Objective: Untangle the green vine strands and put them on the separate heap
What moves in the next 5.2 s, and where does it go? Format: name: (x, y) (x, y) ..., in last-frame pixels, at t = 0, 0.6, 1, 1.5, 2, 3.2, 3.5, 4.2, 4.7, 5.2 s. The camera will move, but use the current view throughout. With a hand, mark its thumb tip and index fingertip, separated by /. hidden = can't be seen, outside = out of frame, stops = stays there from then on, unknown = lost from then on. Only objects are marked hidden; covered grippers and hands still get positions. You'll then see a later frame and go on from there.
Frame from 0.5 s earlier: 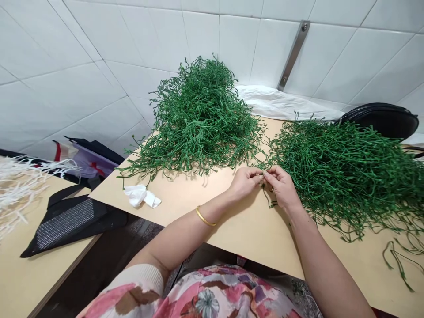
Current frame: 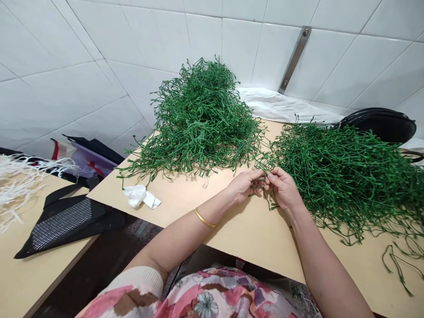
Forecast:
green vine strand: (264, 181) (254, 180) (255, 183) (254, 179) (260, 178) (257, 176) (256, 178) (266, 181) (266, 180) (260, 180)
left hand: (266, 172)/(266, 177) (258, 171)/(255, 173) (261, 175)/(258, 175) (259, 169)/(258, 171) (260, 168)/(261, 174) (261, 169)/(257, 170) (262, 168)/(248, 156) (262, 177)/(265, 173) (270, 178)/(268, 179) (262, 170)/(259, 170)
right hand: (267, 174)/(270, 177) (258, 178)/(255, 182) (260, 183)/(262, 192) (262, 176)/(261, 186) (263, 176)/(263, 184) (262, 180)/(260, 182) (261, 178)/(259, 180) (274, 176)/(272, 177) (269, 179)/(267, 179) (262, 182)/(263, 179)

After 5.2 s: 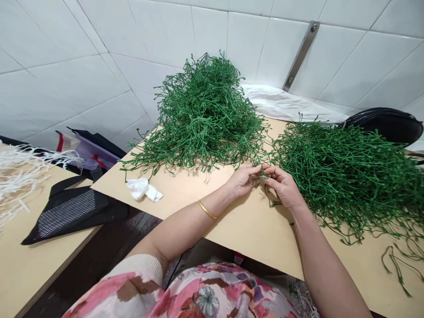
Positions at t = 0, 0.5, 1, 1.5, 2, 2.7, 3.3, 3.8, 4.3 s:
green vine strand: (261, 177) (260, 177) (254, 176) (256, 173) (260, 178) (259, 186) hidden hidden hidden
tangled green vine strands: hidden hidden hidden hidden hidden hidden (256, 167) (258, 167) (268, 173)
left hand: (264, 167)/(260, 167) (265, 169)/(265, 167) (259, 164)/(262, 166) (253, 157)/(257, 162) (263, 165)/(271, 164) (259, 164)/(255, 171) (261, 164)/(259, 159) (265, 173)/(252, 148) (268, 174)/(268, 174)
right hand: (263, 179)/(264, 176) (260, 177)/(261, 177) (261, 175)/(260, 181) (278, 169)/(278, 176) (256, 176)/(256, 174) (262, 184)/(268, 192) (337, 139)/(345, 128) (261, 167)/(258, 169) (270, 169)/(274, 169)

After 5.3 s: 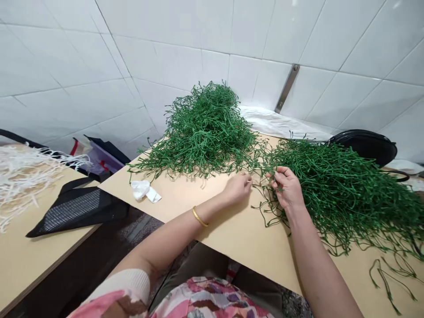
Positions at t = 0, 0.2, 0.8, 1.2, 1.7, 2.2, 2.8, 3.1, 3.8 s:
tangled green vine strands: (262, 173) (261, 171) (260, 172) (257, 174) (255, 174) (247, 164) (246, 171) (248, 176) (253, 189)
left hand: (252, 183)/(252, 188) (250, 172)/(250, 179) (258, 169)/(260, 172) (259, 174)/(255, 178) (256, 157)/(253, 162) (250, 151)/(246, 156) (254, 163)/(247, 168) (255, 164)/(248, 169) (262, 176)/(256, 181)
right hand: (274, 173)/(278, 171) (268, 173)/(272, 171) (262, 172)/(262, 169) (260, 173)/(260, 170) (265, 186)/(261, 179) (245, 198)/(243, 185) (258, 184)/(258, 176) (260, 179)/(255, 182) (258, 183)/(260, 191)

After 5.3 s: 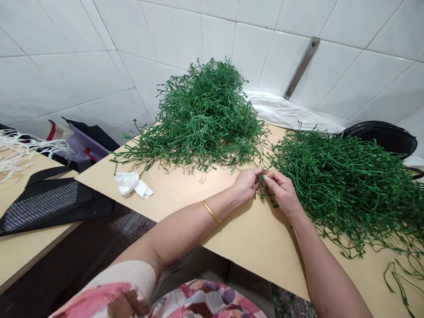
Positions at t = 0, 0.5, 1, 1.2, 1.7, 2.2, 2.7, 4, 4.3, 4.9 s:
tangled green vine strands: (262, 183) (255, 173) (270, 184) (269, 188) (269, 190) (258, 177) (252, 177) (264, 179) (264, 183) (262, 180)
left hand: (264, 167)/(265, 170) (254, 154)/(259, 160) (279, 167)/(269, 183) (276, 170)/(267, 180) (275, 161)/(264, 169) (260, 159)/(268, 160) (257, 153)/(264, 160) (271, 164)/(266, 170) (274, 171)/(268, 174) (271, 165)/(267, 174)
right hand: (266, 178)/(268, 187) (286, 174)/(285, 182) (271, 179)/(271, 186) (269, 180)/(266, 184) (285, 179)/(289, 188) (273, 175)/(273, 173) (300, 166)/(299, 169) (266, 176)/(264, 173) (268, 178)/(265, 179) (264, 178)/(260, 182)

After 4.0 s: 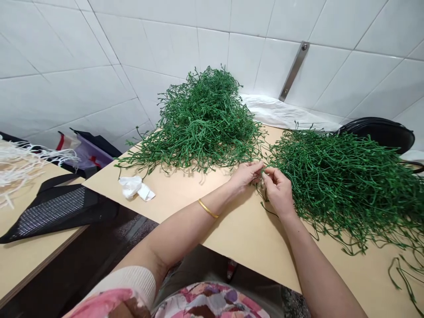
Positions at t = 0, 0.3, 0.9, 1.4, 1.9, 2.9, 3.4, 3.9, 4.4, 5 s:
tangled green vine strands: (261, 178) (261, 182) (259, 179) (253, 174) (259, 175) (253, 173) (261, 171) (257, 170) (272, 174) hidden
left hand: (267, 163)/(263, 169) (271, 170)/(265, 172) (267, 164)/(264, 173) (250, 158)/(254, 161) (263, 166)/(271, 166) (256, 163)/(261, 161) (262, 166)/(264, 164) (260, 166)/(264, 166) (264, 167)/(264, 170) (274, 190)/(274, 191)
right hand: (264, 175)/(262, 173) (265, 177)/(263, 178) (261, 177)/(257, 181) (259, 180)/(261, 188) (253, 178)/(253, 177) (256, 179)/(255, 187) (257, 177)/(254, 181) (255, 180)/(255, 189) (280, 173)/(282, 175) (271, 171)/(269, 175)

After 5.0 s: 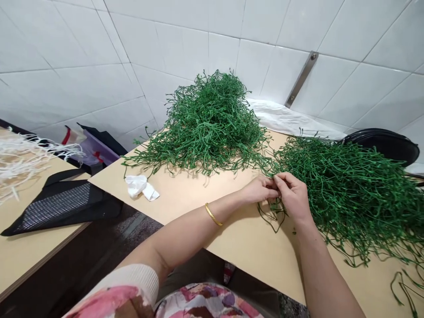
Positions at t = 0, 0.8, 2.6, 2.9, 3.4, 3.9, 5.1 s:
tangled green vine strands: hidden (261, 166) (274, 97) (261, 175) (259, 177) (261, 180) (262, 182)
left hand: (278, 196)/(279, 197) (263, 161)/(259, 165) (264, 121)/(263, 120) (262, 171)/(257, 169) (261, 171)/(255, 171) (264, 173)/(258, 171) (266, 179)/(266, 175)
right hand: (275, 178)/(273, 181) (277, 177)/(271, 176) (272, 197)/(271, 191) (276, 191)/(274, 187) (269, 178)/(268, 171) (265, 181)/(266, 180) (281, 178)/(276, 174)

